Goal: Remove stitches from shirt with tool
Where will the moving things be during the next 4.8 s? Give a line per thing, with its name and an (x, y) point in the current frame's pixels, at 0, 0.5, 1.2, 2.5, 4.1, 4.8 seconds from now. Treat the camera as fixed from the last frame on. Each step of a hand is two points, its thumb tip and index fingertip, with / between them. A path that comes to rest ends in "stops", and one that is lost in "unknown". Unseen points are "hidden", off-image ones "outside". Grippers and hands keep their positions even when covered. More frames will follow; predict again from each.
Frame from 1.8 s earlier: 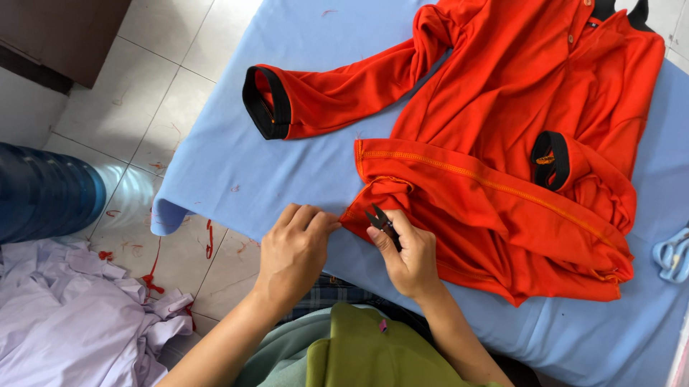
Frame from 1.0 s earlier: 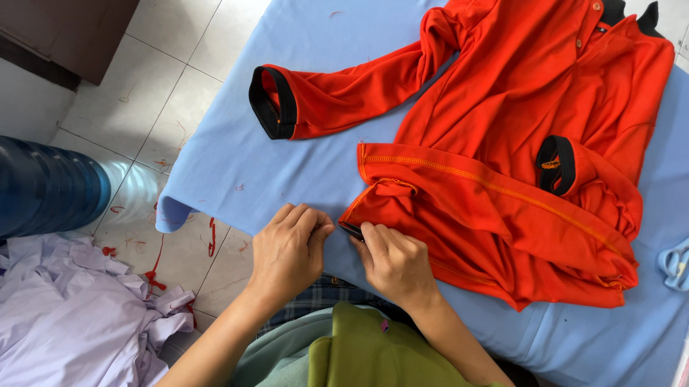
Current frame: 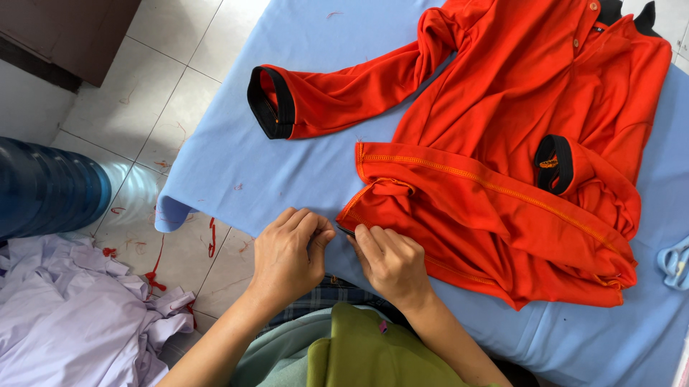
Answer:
red long-sleeved polo shirt: (511, 142) (520, 141) (520, 141) (515, 138) (517, 140) (528, 138)
small black thread snips: (348, 231) (417, 260) (425, 271) (390, 157) (374, 149) hidden
left hand: (332, 225)/(326, 239) (166, 204)/(136, 197) (317, 199)/(318, 205) (356, 132)/(354, 140) (363, 138)/(357, 147) (324, 105)/(325, 125)
right hand: (351, 234)/(358, 231) (399, 248)/(390, 245) (401, 260)/(407, 263) (380, 154)/(377, 151) (370, 154)/(381, 164) unknown

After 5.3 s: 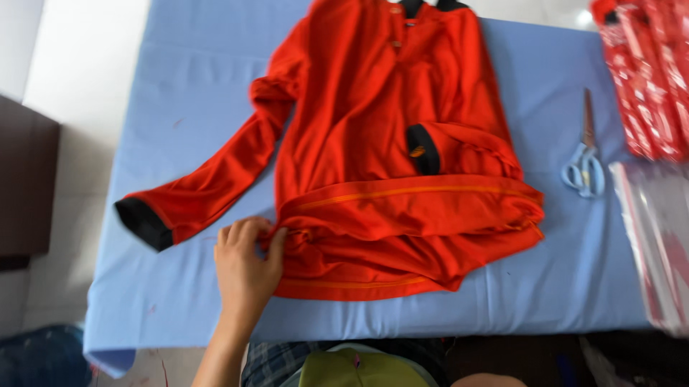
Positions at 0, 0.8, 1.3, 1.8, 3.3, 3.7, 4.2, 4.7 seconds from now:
red long-sleeved polo shirt: (377, 145) (382, 140) (389, 147) (393, 146) (373, 146) stops
small black thread snips: hidden (530, 259) (544, 270) (487, 249) (464, 250) (474, 245) (473, 245) (433, 251)
left hand: (282, 229)/(266, 229) (349, 247)/(340, 219) (377, 260)/(366, 237) (269, 186)/(263, 189) (270, 359)/(260, 334) (429, 240)/(424, 223) (415, 224)/(413, 225) (415, 222)/(410, 224)

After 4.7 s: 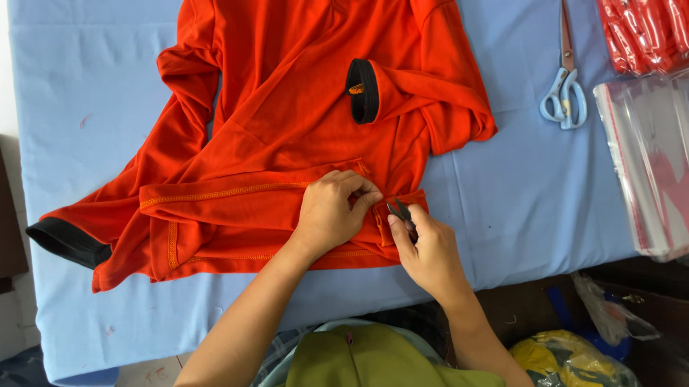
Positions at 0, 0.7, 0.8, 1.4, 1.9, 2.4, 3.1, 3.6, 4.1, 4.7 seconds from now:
small black thread snips: (404, 218) (416, 207) (421, 207) (411, 206) (383, 206) (383, 204) (398, 204) (371, 181) (365, 177) (378, 178)
left hand: (378, 192)/(373, 194) (367, 186)/(366, 187) (371, 188)/(369, 187) (362, 186)/(358, 191) (365, 186)/(359, 192) (360, 180)/(358, 185) (363, 163)/(360, 164) (356, 164)/(356, 167) (355, 161)/(352, 166) (350, 157)/(351, 163)
right hand: (390, 219)/(401, 226) (404, 205)/(408, 222) (407, 205)/(412, 222) (400, 207)/(410, 226) (377, 212)/(393, 226) (382, 209)/(395, 227) (391, 208)/(405, 227) (362, 191)/(383, 203) (364, 184)/(381, 197) (373, 180)/(387, 190)

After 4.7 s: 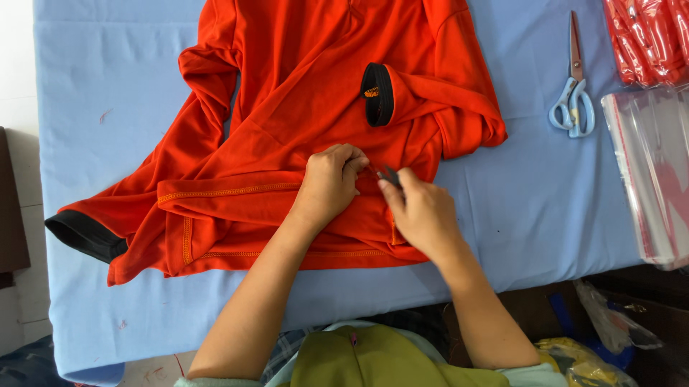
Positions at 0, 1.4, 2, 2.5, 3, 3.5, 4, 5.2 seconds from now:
small black thread snips: (391, 178) (385, 176) (384, 178) (386, 179) (415, 159) (409, 163) (388, 171) (388, 174)
right hand: (386, 181)/(398, 191) (376, 183)/(390, 180) (378, 182)/(387, 184) (379, 184)/(388, 186) (399, 157)/(398, 162) (390, 164)/(395, 171) (380, 174)/(390, 177) (381, 176)/(388, 180)

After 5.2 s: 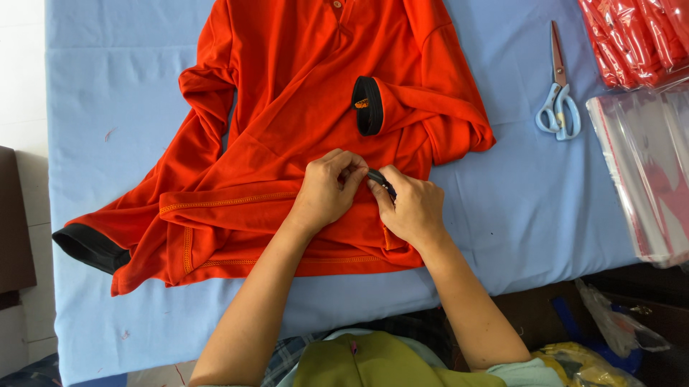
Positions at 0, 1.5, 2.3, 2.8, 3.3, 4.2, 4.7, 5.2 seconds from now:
small black thread snips: (380, 181) (494, 161) (422, 195) (402, 192) (370, 193) (364, 186) (366, 186) (433, 174)
left hand: (363, 169)/(363, 170) (294, 332)/(294, 327) (388, 197)/(386, 181) (354, 180)/(354, 174) (345, 174)/(349, 176) (352, 177)/(353, 178) (353, 178)/(354, 180) (237, 226)/(257, 240)
right hand: (373, 183)/(380, 186) (463, 158)/(460, 159) (386, 204)/(391, 193) (373, 195)/(379, 187) (360, 193)/(368, 192) (361, 191)/(368, 189) (363, 191)/(369, 192) (408, 174)/(408, 183)

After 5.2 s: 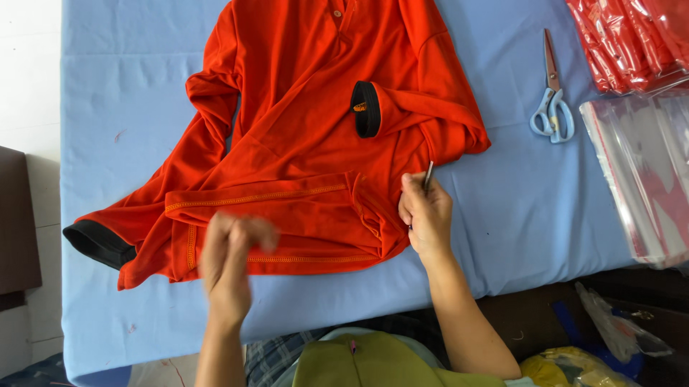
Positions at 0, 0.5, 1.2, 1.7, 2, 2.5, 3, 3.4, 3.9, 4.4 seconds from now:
red long-sleeved polo shirt: (320, 129) (321, 130) (320, 138) (318, 145) (312, 149) (315, 146) (316, 145) (314, 145) stops
small black thread snips: (427, 178) (375, 273) (510, 266) (512, 259) (441, 283) (418, 239) (414, 249) (409, 256) (373, 248) (393, 254)
left hand: (236, 226)/(256, 240) (105, 315)/(101, 322) (204, 246)/(214, 211) (122, 273)/(140, 290) (138, 265)/(135, 265) (248, 266)/(246, 262) (378, 262)/(366, 249) (352, 249)/(352, 251) (348, 249)/(347, 253) (333, 347)/(332, 370)
right hand: (403, 179)/(403, 188) (396, 241)/(370, 251) (498, 253)/(486, 264) (494, 244)/(481, 255) (416, 272)/(416, 262) (395, 239)/(399, 239) (389, 242)/(395, 259) (379, 250)/(382, 242) (370, 250)/(373, 249) (368, 257)/(387, 256)

